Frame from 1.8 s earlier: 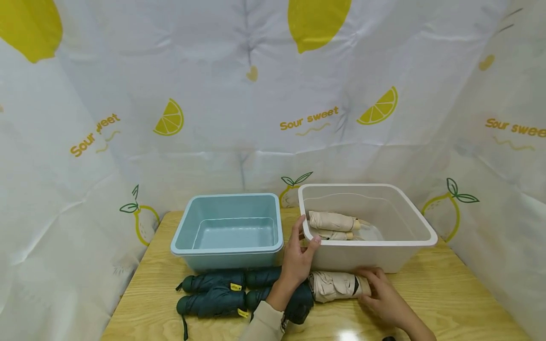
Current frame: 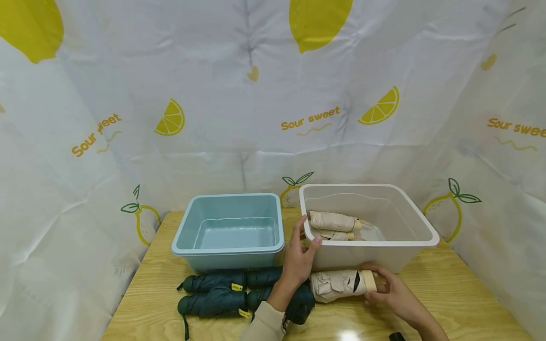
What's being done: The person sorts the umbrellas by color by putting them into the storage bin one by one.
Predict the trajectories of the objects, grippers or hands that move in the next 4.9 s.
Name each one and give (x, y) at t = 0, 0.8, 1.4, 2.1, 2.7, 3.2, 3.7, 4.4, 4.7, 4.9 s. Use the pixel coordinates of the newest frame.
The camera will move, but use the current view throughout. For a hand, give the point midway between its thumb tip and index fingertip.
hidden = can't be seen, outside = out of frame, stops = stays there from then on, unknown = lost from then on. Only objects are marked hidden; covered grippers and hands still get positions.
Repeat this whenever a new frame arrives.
beige folded umbrella: (343, 284) (344, 283) (349, 282) (358, 274) (371, 265) (377, 256) (376, 246) (379, 227) (382, 217) (378, 214)
right hand: (369, 280) (370, 277) (376, 277) (388, 268) (403, 259) (411, 248) (410, 236) (415, 219) (418, 210) (413, 205)

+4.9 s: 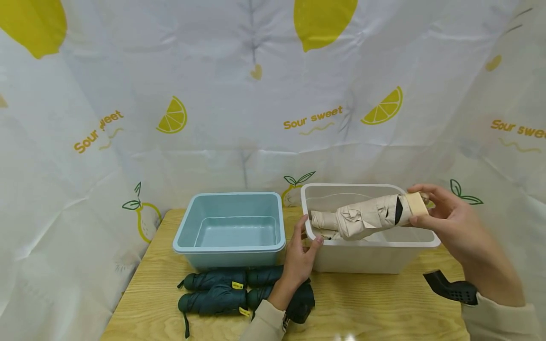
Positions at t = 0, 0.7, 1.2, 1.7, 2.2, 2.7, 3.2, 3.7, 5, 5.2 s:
beige folded umbrella: (381, 214) (360, 196) (344, 193) (335, 193) (332, 196) (333, 200) (331, 205) (331, 208) (335, 212) (335, 212)
right hand: (415, 206) (392, 189) (373, 185) (360, 184) (355, 187) (354, 193) (353, 198) (354, 204) (360, 201) (362, 197)

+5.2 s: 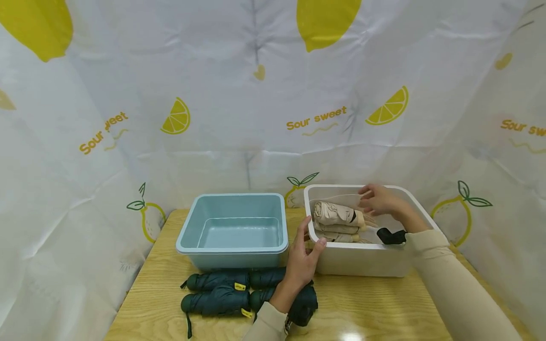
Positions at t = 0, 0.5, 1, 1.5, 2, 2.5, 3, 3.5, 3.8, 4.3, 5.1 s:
dark green folded umbrella: (296, 302) (296, 302) (296, 302) (296, 302) (296, 302) (288, 295) (288, 297) (289, 299) (289, 295) stops
left hand: (324, 228) (323, 227) (319, 253) (242, 232) (200, 227) (196, 231) (195, 234) stops
right hand: (366, 198) (367, 204) (360, 234) (324, 276) (313, 290) (311, 297) (308, 302) (309, 300) (309, 290) stops

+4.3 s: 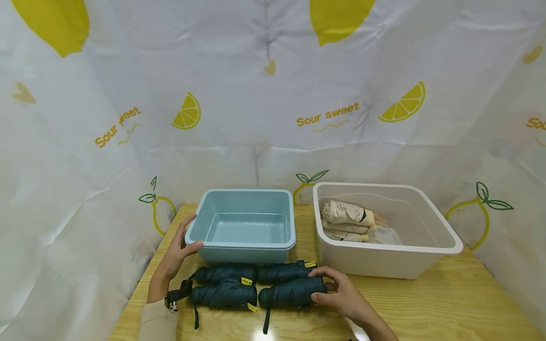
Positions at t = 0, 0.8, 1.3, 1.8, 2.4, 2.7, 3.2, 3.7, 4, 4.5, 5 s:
dark green folded umbrella: (293, 294) (295, 291) (295, 284) (292, 272) (283, 232) (277, 217) (266, 204) (260, 199) (255, 199) (247, 198) (240, 200)
right hand: (317, 287) (318, 287) (320, 279) (321, 265) (316, 225) (308, 211) (294, 199) (284, 193) (277, 192) (265, 192) (258, 193)

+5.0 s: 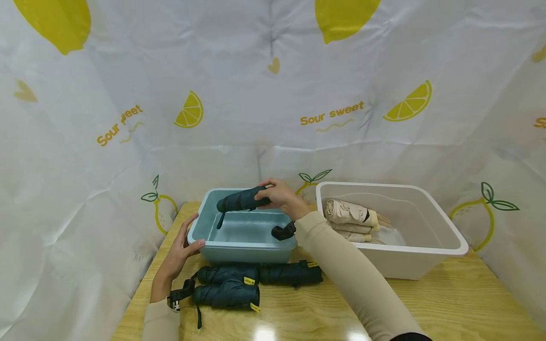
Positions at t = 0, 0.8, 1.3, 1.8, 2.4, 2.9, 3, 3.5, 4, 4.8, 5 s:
dark green folded umbrella: (244, 200) (245, 208) (245, 212) (247, 215) (243, 222) stops
right hand: (261, 192) (258, 200) (257, 205) (259, 208) (265, 211) (262, 202) (261, 198) (283, 214) (307, 255) (308, 276) (309, 277)

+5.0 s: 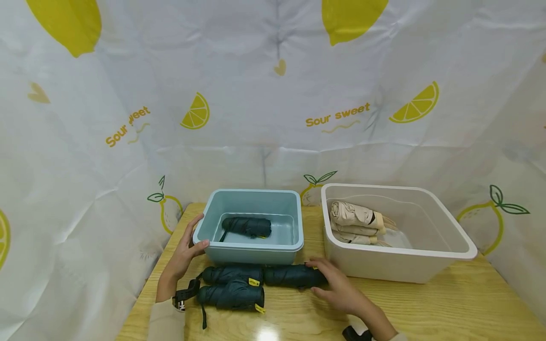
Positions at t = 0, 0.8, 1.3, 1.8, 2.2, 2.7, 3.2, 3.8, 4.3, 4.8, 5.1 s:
dark green folded umbrella: (295, 276) (295, 275) (296, 278) (297, 278) (300, 277) (302, 277) (299, 277) (295, 277) (289, 272) (285, 259) (283, 251)
right hand: (314, 278) (314, 276) (313, 279) (314, 280) (316, 278) (318, 277) (319, 278) (316, 276) (310, 271) (308, 259) (306, 250)

